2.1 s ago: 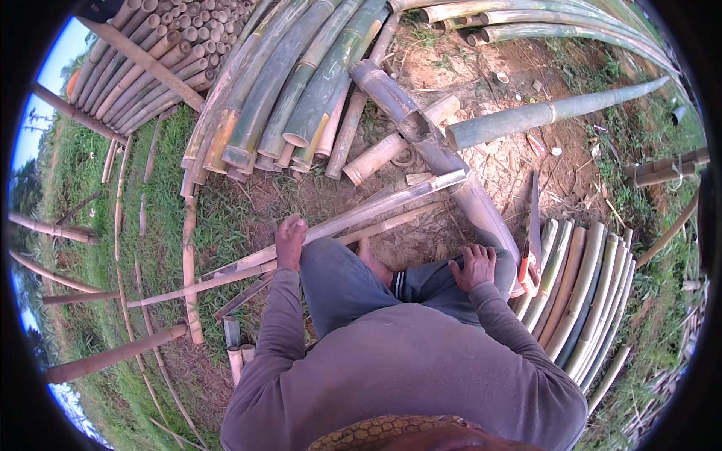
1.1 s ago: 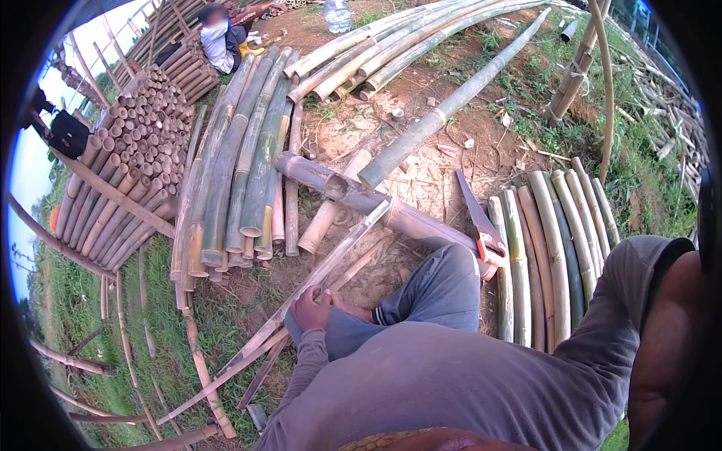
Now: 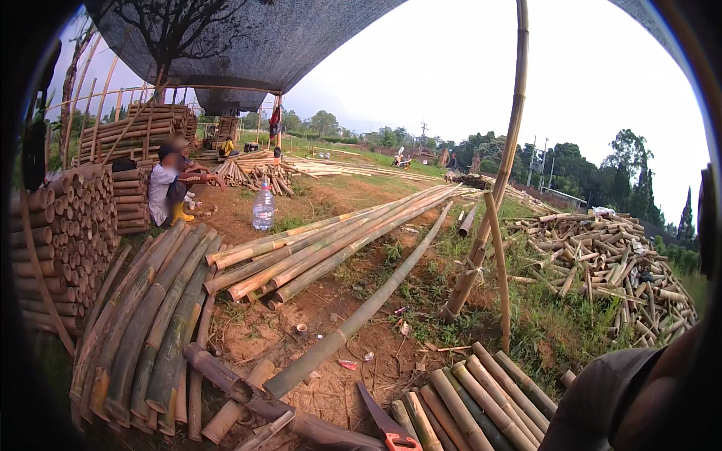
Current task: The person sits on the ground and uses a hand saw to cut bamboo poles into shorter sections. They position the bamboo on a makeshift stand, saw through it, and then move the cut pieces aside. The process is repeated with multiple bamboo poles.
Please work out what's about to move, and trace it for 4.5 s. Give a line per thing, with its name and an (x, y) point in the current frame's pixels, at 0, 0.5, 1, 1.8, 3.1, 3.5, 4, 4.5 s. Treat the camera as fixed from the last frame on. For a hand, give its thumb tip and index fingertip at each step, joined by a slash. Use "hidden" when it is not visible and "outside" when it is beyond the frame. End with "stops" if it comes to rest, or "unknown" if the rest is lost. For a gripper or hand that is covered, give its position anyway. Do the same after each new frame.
right hand: (521, 307)/(535, 262) outside/(323, 430) (351, 442)/(351, 426) outside (373, 444)/outside (349, 450)/(354, 440) outside/(348, 450) outside

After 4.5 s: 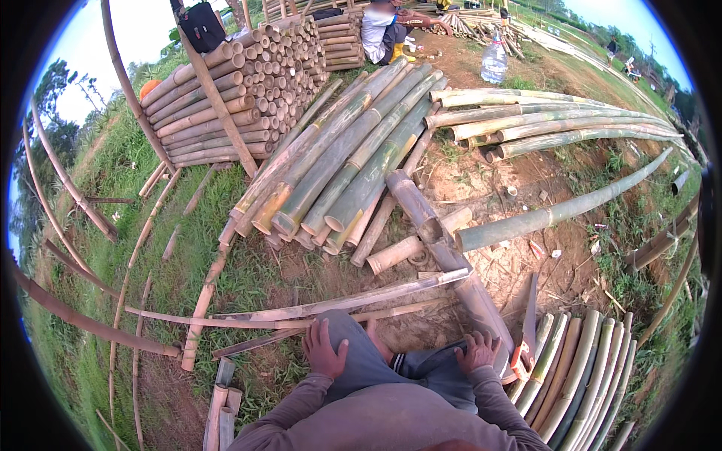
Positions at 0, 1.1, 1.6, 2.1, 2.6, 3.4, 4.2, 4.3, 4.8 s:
right hand: (457, 350)/(469, 335) (459, 349)/(466, 341) (462, 345)/(464, 343) (536, 259)/(537, 252) (582, 198)/(604, 174) (465, 342)/(475, 321) (474, 345)/(473, 341) (475, 345)/(475, 341) (467, 356)/(480, 343)

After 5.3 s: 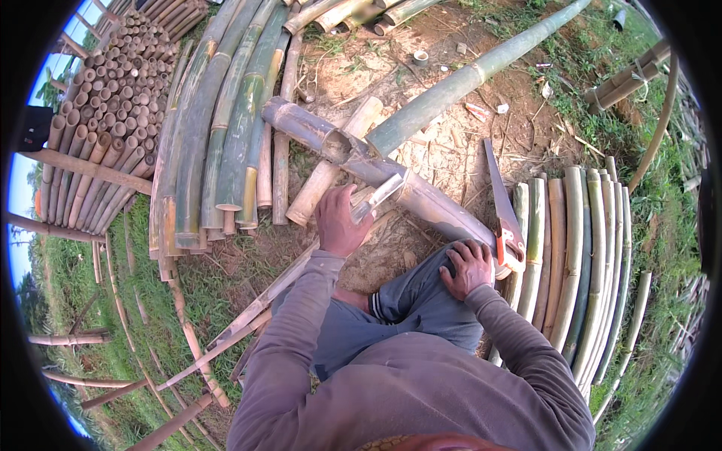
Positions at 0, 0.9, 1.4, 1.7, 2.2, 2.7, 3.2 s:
long green bamboo pole: (476, 74) (492, 63) (452, 88) (442, 91) (428, 91) stops
left hand: (369, 213)/(352, 185) (387, 162)/(371, 127) (307, 218)/(293, 187) (306, 238)/(284, 207) (325, 362)/(321, 356) (326, 403)/(312, 419) (345, 430)/(330, 441)
right hand: (443, 270)/(450, 251) (439, 267)/(448, 248) (443, 265)/(452, 247) (443, 262)/(451, 244) (450, 243)/(459, 224) (447, 247)/(448, 222) (434, 269)/(437, 243)

